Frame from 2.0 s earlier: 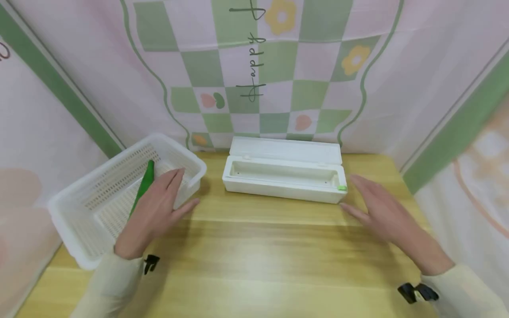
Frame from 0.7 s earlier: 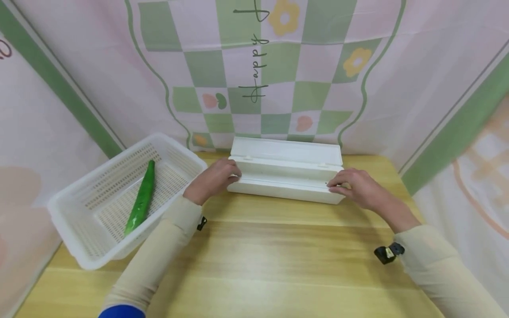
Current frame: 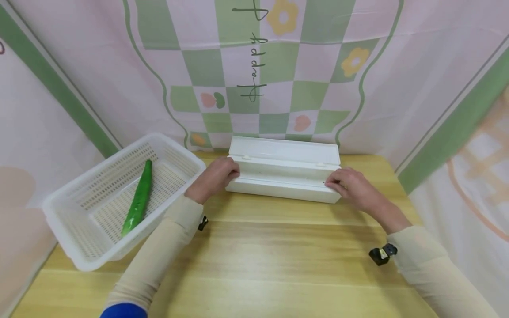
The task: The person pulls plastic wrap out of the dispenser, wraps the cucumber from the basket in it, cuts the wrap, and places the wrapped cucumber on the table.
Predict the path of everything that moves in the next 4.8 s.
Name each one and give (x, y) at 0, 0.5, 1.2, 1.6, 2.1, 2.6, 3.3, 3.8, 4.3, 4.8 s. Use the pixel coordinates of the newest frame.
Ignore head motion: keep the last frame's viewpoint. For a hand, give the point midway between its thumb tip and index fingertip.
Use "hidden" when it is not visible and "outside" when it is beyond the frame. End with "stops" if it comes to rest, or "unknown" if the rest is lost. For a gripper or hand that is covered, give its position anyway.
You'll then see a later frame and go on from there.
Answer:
clear plastic wrap: (280, 179) (282, 178) (282, 177) (282, 176) (283, 177) (283, 177) (283, 170) (284, 168) (285, 166) (287, 165)
left hand: (249, 176) (250, 173) (250, 167) (250, 165) (249, 167) (248, 170) (246, 165) (244, 163) (242, 161) (239, 156)
right hand: (337, 187) (337, 185) (337, 186) (338, 184) (337, 187) (341, 183) (345, 174) (349, 171) (354, 168) (361, 163)

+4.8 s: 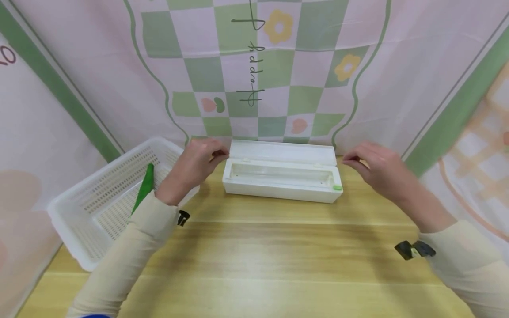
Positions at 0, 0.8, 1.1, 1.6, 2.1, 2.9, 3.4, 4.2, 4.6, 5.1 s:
clear plastic wrap: (285, 165) (288, 160) (290, 158) (293, 165) (293, 199) (281, 235) stops
left hand: (239, 157) (234, 144) (232, 141) (227, 148) (217, 217) (221, 283) (228, 282) (225, 282) (232, 254) (237, 187)
right hand: (354, 162) (372, 146) (381, 142) (394, 155) (402, 223) (358, 304) (339, 296) (345, 298) (342, 269) (351, 201)

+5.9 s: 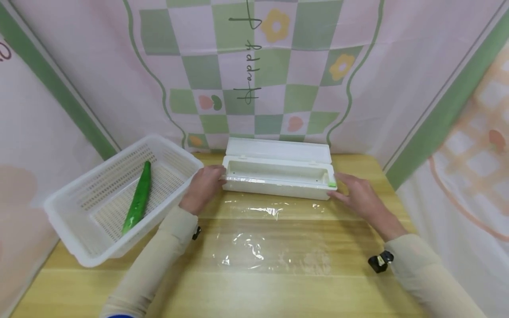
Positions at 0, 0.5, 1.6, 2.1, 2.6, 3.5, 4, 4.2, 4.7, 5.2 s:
green cucumber: (139, 198) (139, 198) (139, 198) (138, 197) (143, 193) (126, 177) (147, 166) (159, 164) (199, 170) (240, 190)
left hand: (235, 182) (227, 169) (146, 182) (145, 206) (147, 211) (128, 186) (148, 177) (159, 175) (195, 180) (233, 196)

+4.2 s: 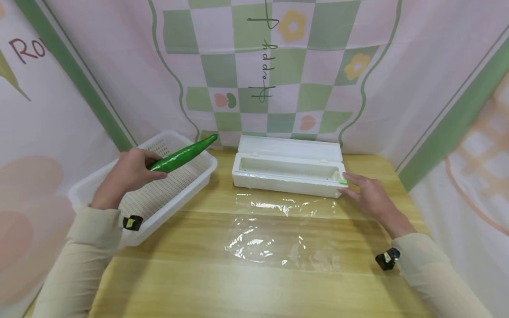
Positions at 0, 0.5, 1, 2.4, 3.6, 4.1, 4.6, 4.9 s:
green cucumber: (177, 159) (214, 165) (253, 186) (294, 234) (294, 247) stops
left hand: (176, 170) (210, 175) (246, 192) (286, 234) (287, 248) (287, 248) (286, 247) (283, 245)
right hand: (352, 181) (352, 182) (352, 181) (352, 181) (352, 181) (354, 182) (344, 198) (334, 216)

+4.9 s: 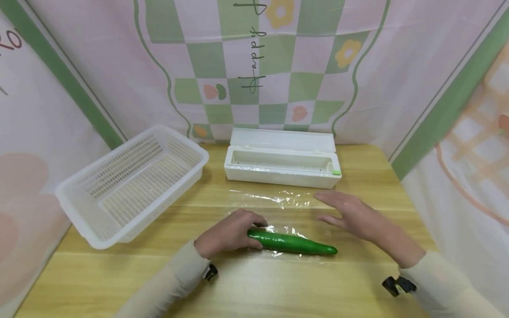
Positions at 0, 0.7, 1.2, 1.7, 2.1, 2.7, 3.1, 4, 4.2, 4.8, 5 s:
left hand: (277, 238) (261, 238) (241, 245) (235, 253) (234, 249) (238, 244) (243, 244) (247, 239) (247, 239) (245, 236) (247, 232)
right hand: (327, 207) (322, 246) (333, 263) (342, 268) (343, 265) (344, 259) (345, 257) (342, 255) (341, 252) (338, 247) (339, 245)

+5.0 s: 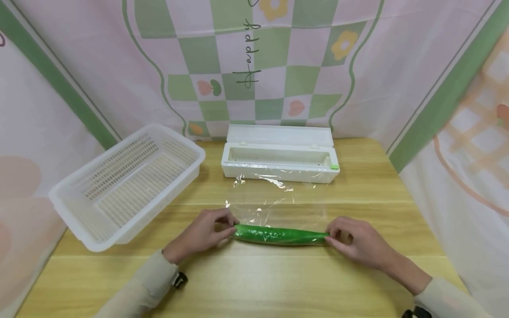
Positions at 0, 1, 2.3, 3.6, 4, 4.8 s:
green cucumber: (281, 236) (279, 234) (284, 229) (281, 225) (281, 221) (280, 217)
clear plastic wrap: (279, 206) (279, 204) (280, 202) (280, 199) (280, 198) (280, 195)
left hand: (246, 230) (250, 224) (270, 225) (277, 224) (281, 218) (279, 215)
right hand: (339, 240) (331, 234) (327, 233) (301, 225) (300, 222) (295, 216)

